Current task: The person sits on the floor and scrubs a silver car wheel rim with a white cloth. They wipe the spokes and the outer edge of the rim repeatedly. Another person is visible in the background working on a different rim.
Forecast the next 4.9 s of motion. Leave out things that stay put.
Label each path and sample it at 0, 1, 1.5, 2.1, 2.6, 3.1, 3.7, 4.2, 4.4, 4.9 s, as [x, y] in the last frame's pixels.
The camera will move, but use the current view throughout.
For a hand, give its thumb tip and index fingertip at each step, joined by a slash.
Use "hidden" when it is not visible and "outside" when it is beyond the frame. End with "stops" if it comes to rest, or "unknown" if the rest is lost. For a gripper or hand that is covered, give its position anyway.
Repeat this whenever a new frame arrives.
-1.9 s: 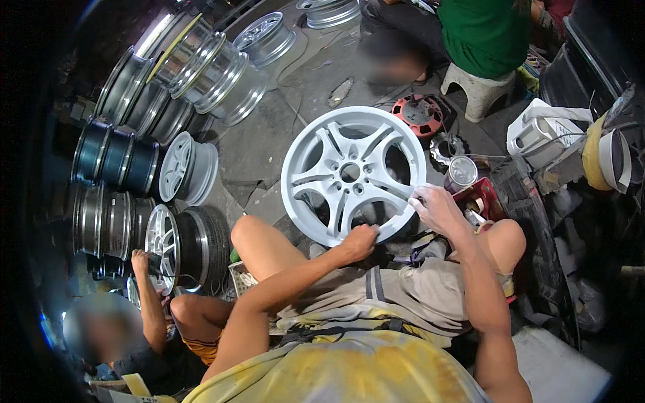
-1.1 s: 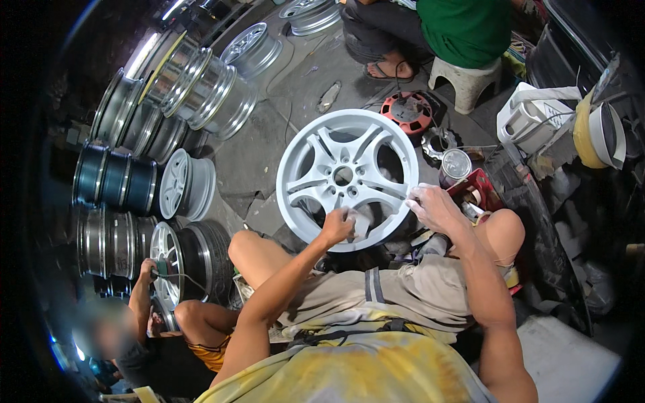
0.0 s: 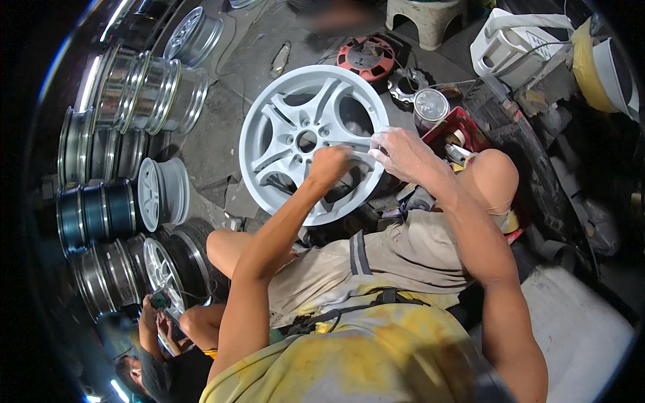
small white-grey sanding cloth: [350, 164] [323, 197] [322, 171] [353, 153] [364, 158] [326, 204] [364, 187] [372, 177] [340, 204] [360, 177]
left hand: [354, 163]/[346, 157] [327, 193]/[313, 189] [328, 174]/[317, 169] [356, 162]/[350, 149] [364, 163]/[360, 153] [325, 204]/[317, 196] [364, 188]/[359, 191] [372, 177]/[371, 180] [334, 210]/[337, 206] [356, 177]/[356, 175]
right hand: [375, 153]/[380, 148] [382, 151]/[387, 147] [390, 151]/[392, 147] [381, 155]/[386, 151] [380, 152]/[385, 148] [389, 157]/[394, 154] [395, 158]/[400, 154] [385, 159]/[389, 153] stops

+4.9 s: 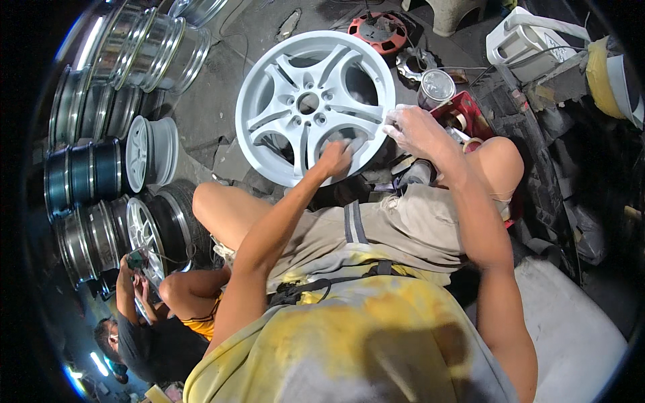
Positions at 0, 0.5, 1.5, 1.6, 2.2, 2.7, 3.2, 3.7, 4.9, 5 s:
silver-white car wheel rim: [310, 105] [310, 104] [303, 107] [306, 107] [309, 106] [310, 108] [311, 105] [306, 109] [297, 113] [296, 114]
small white-grey sanding cloth: [354, 146] [345, 162] [383, 122] [391, 110] [386, 117] [381, 133] [385, 138] [385, 130] [339, 126] [335, 131]
left hand: [351, 145]/[350, 143] [340, 175]/[342, 167] [374, 163]/[362, 163] [374, 179]/[358, 164] [360, 131]/[364, 124] [311, 155]/[291, 128] [269, 125]/[252, 113] [258, 117]/[244, 115] [265, 118]/[253, 111] [266, 120]/[254, 112]
right hand: [387, 125]/[392, 122] [389, 128]/[392, 123] [389, 129]/[389, 113] [398, 117]/[398, 102] [384, 124]/[388, 109] [380, 121]/[382, 121] [382, 121]/[385, 115] [376, 130]/[389, 117] [340, 137]/[341, 112] [341, 138]/[341, 112]

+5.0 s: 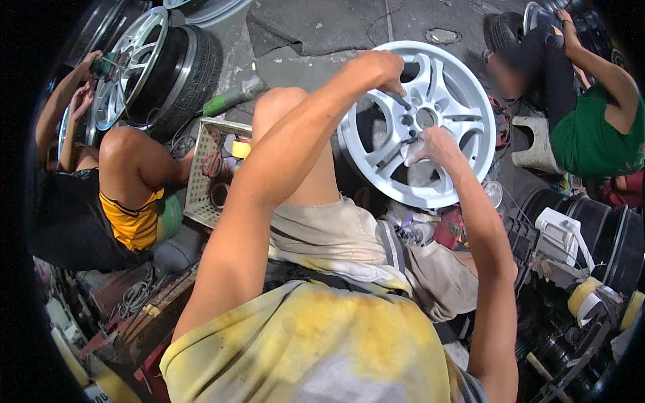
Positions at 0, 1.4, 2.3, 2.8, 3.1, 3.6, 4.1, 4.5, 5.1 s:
small white-grey sanding cloth: [414, 152] [469, 171] [442, 194] [436, 192] [441, 196] [439, 199] [438, 195] [405, 186] [398, 184]
left hand: [403, 97]/[392, 74] [412, 162]/[433, 129] [439, 126]/[445, 98] [439, 102]/[428, 80] [439, 105]/[429, 83] [432, 100]/[424, 83] [425, 100]/[418, 87] [425, 106]/[416, 91] [427, 106]/[415, 88]
right hand: [415, 163]/[431, 145] [462, 169]/[471, 168] [442, 200]/[444, 195] [441, 195]/[443, 192] [443, 195]/[448, 195] [448, 200]/[450, 200] [446, 195]/[450, 199] [404, 188]/[398, 185] [397, 184]/[394, 185]

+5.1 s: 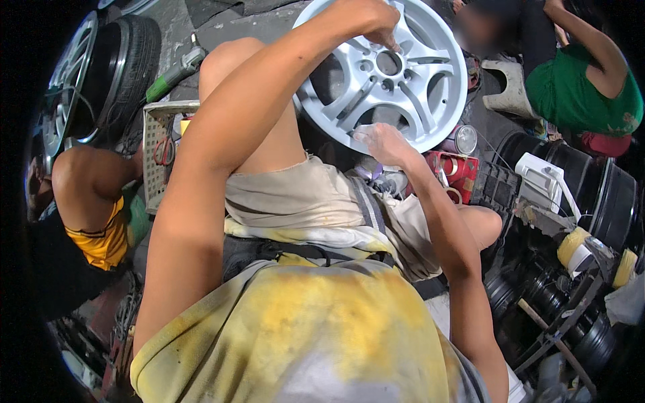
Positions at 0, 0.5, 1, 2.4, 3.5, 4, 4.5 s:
small white-grey sanding cloth: [362, 136] [373, 138] [346, 142] [367, 137] [368, 134] [378, 135] [367, 140]
left hand: [388, 50]/[372, 32] [385, 49]/[372, 31] [388, 57]/[382, 27] [393, 60]/[383, 32] [380, 61]/[370, 44] [377, 64]/[370, 42] [378, 68]/[369, 48]
right hand: [362, 137]/[359, 138] [373, 131]/[366, 142] [348, 130]/[340, 137] [362, 141]/[361, 140] [374, 137]/[367, 135] [382, 143]/[368, 137] [373, 142]/[369, 140]

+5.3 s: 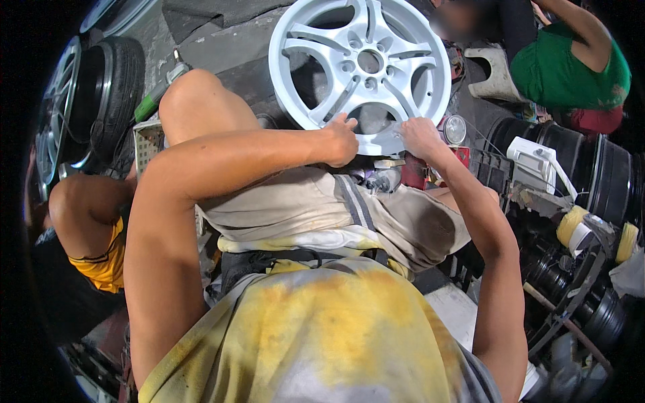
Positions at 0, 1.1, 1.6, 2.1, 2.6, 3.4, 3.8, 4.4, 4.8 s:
small white-grey sanding cloth: [390, 141] [353, 133] [331, 127] [329, 130] [327, 123] [383, 134] [374, 140] [336, 132] [328, 127]
left hand: [344, 165]/[338, 152] [341, 55]/[327, 35] [331, 44]/[314, 31] [322, 39]/[305, 24] [316, 37]/[300, 25] [323, 70]/[308, 57] [319, 152]/[315, 145] [315, 35]/[310, 28] [311, 27]/[303, 19]
right hand: [407, 138]/[411, 139] [366, 139]/[366, 140] [335, 133]/[333, 130] [332, 131]/[326, 127] [327, 133]/[323, 131] [386, 144]/[383, 138] [380, 149]/[376, 144] [337, 136]/[333, 133] [330, 134]/[326, 131]

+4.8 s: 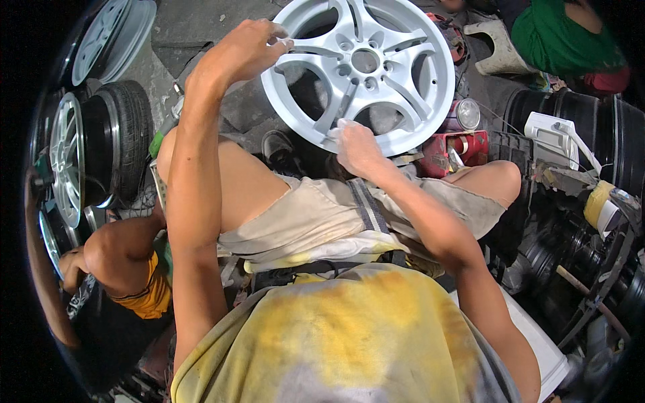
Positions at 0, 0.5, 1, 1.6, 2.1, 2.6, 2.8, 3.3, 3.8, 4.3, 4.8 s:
small white-grey sanding cloth: [336, 134] [339, 144] [316, 122] [383, 138] [410, 142] [372, 139] [408, 132] [456, 124] [426, 136] [447, 109] [413, 108]
left hand: [290, 42]/[282, 35] [288, 41]/[281, 34] [308, 57]/[300, 50] [312, 145]/[313, 141] [321, 156]/[322, 151] [339, 153]/[339, 149] [345, 143]/[346, 131] [377, 106]/[383, 79] [333, 36]/[316, 32] [326, 72]/[301, 54] [350, 62]/[332, 51]
right hand: [339, 140]/[335, 137] [346, 152]/[337, 144] [325, 135]/[321, 131] [389, 144]/[383, 141] [424, 144]/[417, 140] [381, 144]/[377, 140] [406, 140]/[403, 138] [453, 119]/[448, 118] [424, 125]/[418, 127] [442, 99]/[443, 101] [409, 107]/[414, 106]

